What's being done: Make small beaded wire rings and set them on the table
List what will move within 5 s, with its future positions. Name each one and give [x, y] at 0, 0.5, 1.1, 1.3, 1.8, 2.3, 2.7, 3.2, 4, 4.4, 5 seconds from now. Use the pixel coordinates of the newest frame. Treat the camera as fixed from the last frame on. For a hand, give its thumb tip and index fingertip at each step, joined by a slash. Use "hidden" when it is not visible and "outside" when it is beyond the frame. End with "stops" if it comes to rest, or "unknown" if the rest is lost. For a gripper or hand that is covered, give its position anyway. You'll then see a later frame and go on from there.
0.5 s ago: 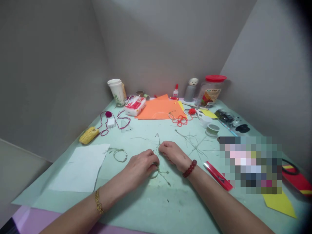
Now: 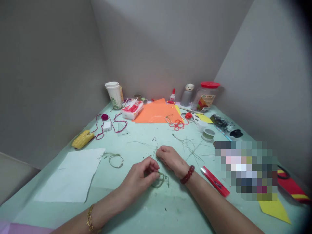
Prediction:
left hand: [158, 174]/[158, 172] [163, 177]/[161, 176] [163, 180]/[161, 178] [163, 180]/[161, 179] [162, 179]/[161, 178] [158, 184]/[161, 177] [156, 184]/[162, 177] [156, 184]/[162, 178] [157, 181]/[160, 175] [157, 181]/[160, 176] [158, 177]/[162, 174]

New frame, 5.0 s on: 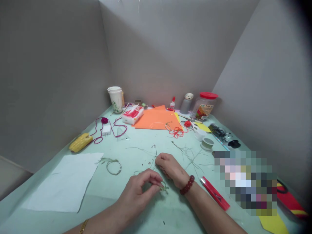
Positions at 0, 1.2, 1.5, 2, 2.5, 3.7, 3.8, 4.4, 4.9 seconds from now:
green beaded cord ring: [162, 187] [162, 192] [161, 191] [155, 182] [152, 179] [151, 177] [151, 176] [153, 175] [149, 172]
left hand: [157, 186]/[161, 183] [160, 189]/[164, 192] [159, 187]/[162, 191] [153, 180]/[155, 180] [154, 176]/[154, 172] [150, 175]/[153, 167] [152, 176]/[154, 167] [153, 176]/[155, 167] [151, 172]/[152, 165]

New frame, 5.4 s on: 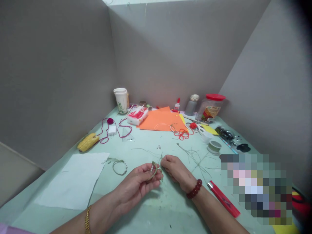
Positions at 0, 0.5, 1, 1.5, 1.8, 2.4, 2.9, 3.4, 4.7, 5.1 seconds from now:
green beaded cord ring: [154, 171] [155, 171] [155, 171] [127, 144] [123, 145] stops
left hand: [157, 172]/[158, 168] [158, 173]/[159, 168] [158, 171]/[158, 169] [130, 143]/[132, 140] [137, 147]/[143, 143] [156, 152]/[159, 154] [156, 153]/[159, 154] [157, 158]/[159, 158] [157, 155]/[158, 161] [159, 158]/[159, 165]

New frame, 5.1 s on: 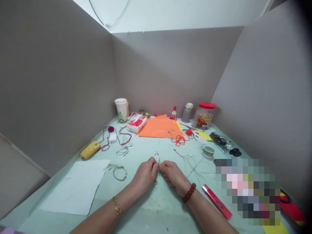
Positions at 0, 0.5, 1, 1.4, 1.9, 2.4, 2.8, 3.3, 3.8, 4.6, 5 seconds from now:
long green cord: [159, 165] [159, 164] [159, 169] [158, 169] [158, 172] [159, 171] [159, 171] [159, 173] [158, 173] [158, 175] [157, 172]
left hand: [156, 163]/[156, 170] [160, 169]/[160, 174] [153, 179]/[153, 187] [158, 181]/[155, 189] [151, 179]/[152, 188] [159, 184]/[158, 190] [157, 176]/[154, 181] [154, 182]/[152, 189] [151, 175]/[149, 182] [150, 185]/[146, 182] [142, 173]/[141, 175]

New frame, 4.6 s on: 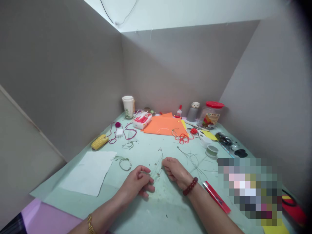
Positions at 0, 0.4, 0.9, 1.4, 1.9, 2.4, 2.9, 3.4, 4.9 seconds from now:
long green cord: [160, 168] [160, 166] [162, 159] [163, 158] [163, 157] [164, 157] [165, 170] [167, 182] [167, 189]
spool of green cord: [212, 151] [212, 151] [212, 151] [212, 151] [212, 151] [212, 151] [212, 151] [202, 159] [204, 157]
black-handled scissors: [288, 199] [288, 199] [288, 199] [288, 199] [288, 199] [288, 199] [288, 199] [288, 199] [276, 193]
left hand: [153, 175]/[149, 173] [146, 164]/[144, 166] [161, 157]/[161, 163] [165, 158]/[163, 160] [166, 157]/[163, 160] [167, 157]/[163, 161] [166, 158]/[162, 160] [165, 161]/[161, 160] [168, 158]/[162, 161]
right hand: [163, 165]/[168, 166] [164, 165]/[168, 165] [163, 164]/[166, 165] [164, 163]/[166, 165] [164, 162]/[164, 166] [166, 162]/[163, 168] [174, 186]/[170, 194] [180, 215]/[171, 217] [289, 197]/[284, 197]

